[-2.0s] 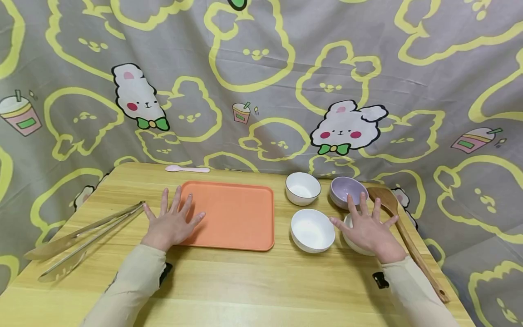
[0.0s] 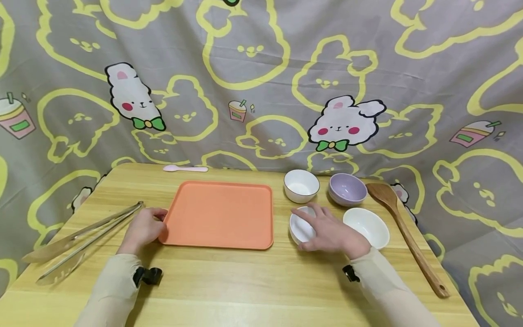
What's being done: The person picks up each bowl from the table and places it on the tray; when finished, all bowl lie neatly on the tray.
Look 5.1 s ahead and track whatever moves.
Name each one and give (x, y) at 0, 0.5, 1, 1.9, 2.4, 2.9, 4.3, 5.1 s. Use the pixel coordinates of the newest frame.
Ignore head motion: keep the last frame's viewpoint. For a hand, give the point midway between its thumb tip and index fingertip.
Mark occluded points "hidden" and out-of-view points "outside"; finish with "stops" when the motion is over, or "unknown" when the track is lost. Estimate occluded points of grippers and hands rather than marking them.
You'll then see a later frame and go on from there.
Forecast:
white bowl: (308, 227) (304, 223) (291, 216) (255, 202) (239, 198) (224, 197) (203, 187) (201, 188)
right hand: (296, 229) (293, 225) (281, 218) (243, 207) (228, 203) (213, 202) (191, 189) (187, 191)

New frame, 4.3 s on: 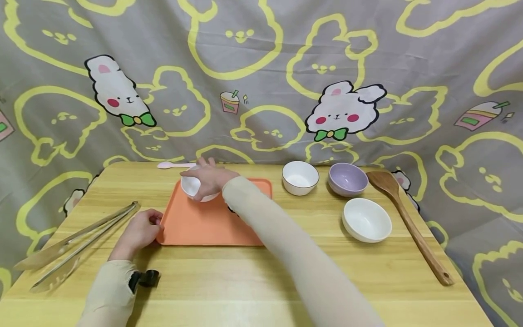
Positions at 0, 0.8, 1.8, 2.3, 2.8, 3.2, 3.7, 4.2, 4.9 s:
right hand: (185, 187) (181, 189) (212, 195) (244, 202) (271, 211) (285, 216) (311, 216) (337, 218) (350, 220)

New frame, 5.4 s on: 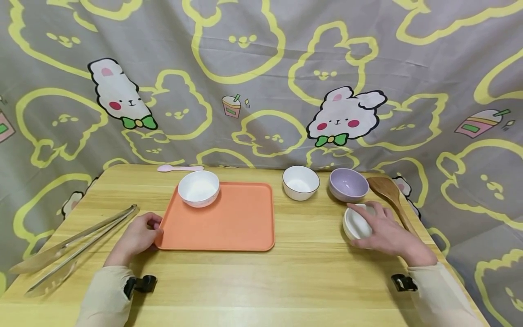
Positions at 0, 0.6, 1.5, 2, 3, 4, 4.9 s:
cream bowl: (363, 225) (357, 224) (335, 220) (318, 214) (289, 207) (261, 199) (254, 192)
right hand: (351, 225) (345, 226) (323, 224) (307, 221) (278, 213) (250, 204) (242, 196)

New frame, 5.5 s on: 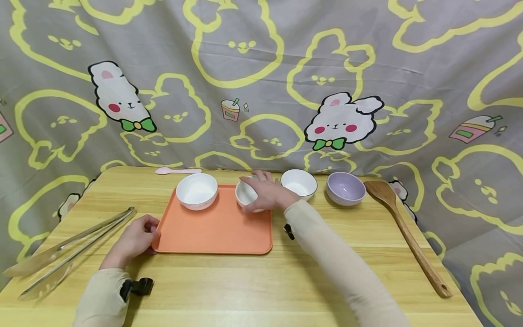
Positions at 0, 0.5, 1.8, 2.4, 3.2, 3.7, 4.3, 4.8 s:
purple bowl: (346, 189) (346, 189) (346, 189) (346, 189) (344, 186) (344, 185) (345, 193) (342, 203)
right hand: (241, 195) (249, 196) (298, 189) (327, 186) (330, 184) (332, 185) (334, 193) (330, 202)

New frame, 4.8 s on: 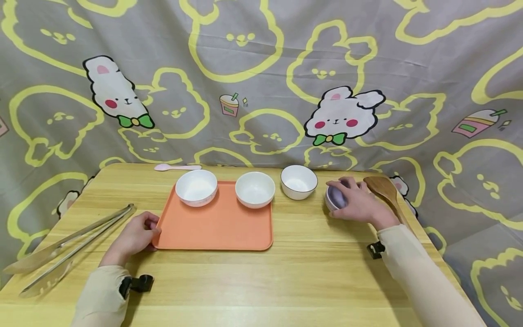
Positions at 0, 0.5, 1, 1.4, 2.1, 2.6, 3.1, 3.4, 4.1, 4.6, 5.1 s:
purple bowl: (342, 199) (339, 208) (332, 219) (325, 223) (313, 227) (293, 224) (276, 224) (265, 225) (248, 225) (227, 224) (208, 225)
right hand: (331, 199) (326, 210) (321, 224) (312, 229) (299, 235) (280, 234) (262, 235) (249, 237) (233, 237) (214, 235) (194, 235)

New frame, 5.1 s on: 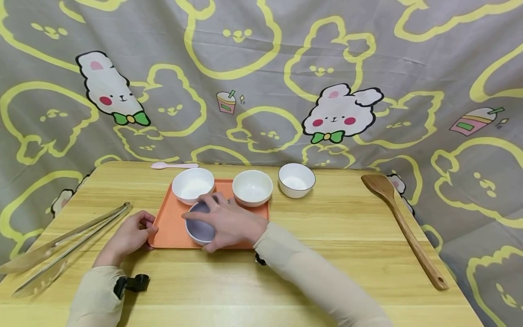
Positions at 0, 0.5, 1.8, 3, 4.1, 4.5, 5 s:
purple bowl: (205, 223) (191, 227) (181, 225) stops
right hand: (191, 234) (176, 239) (164, 237) (232, 210) (281, 190) unknown

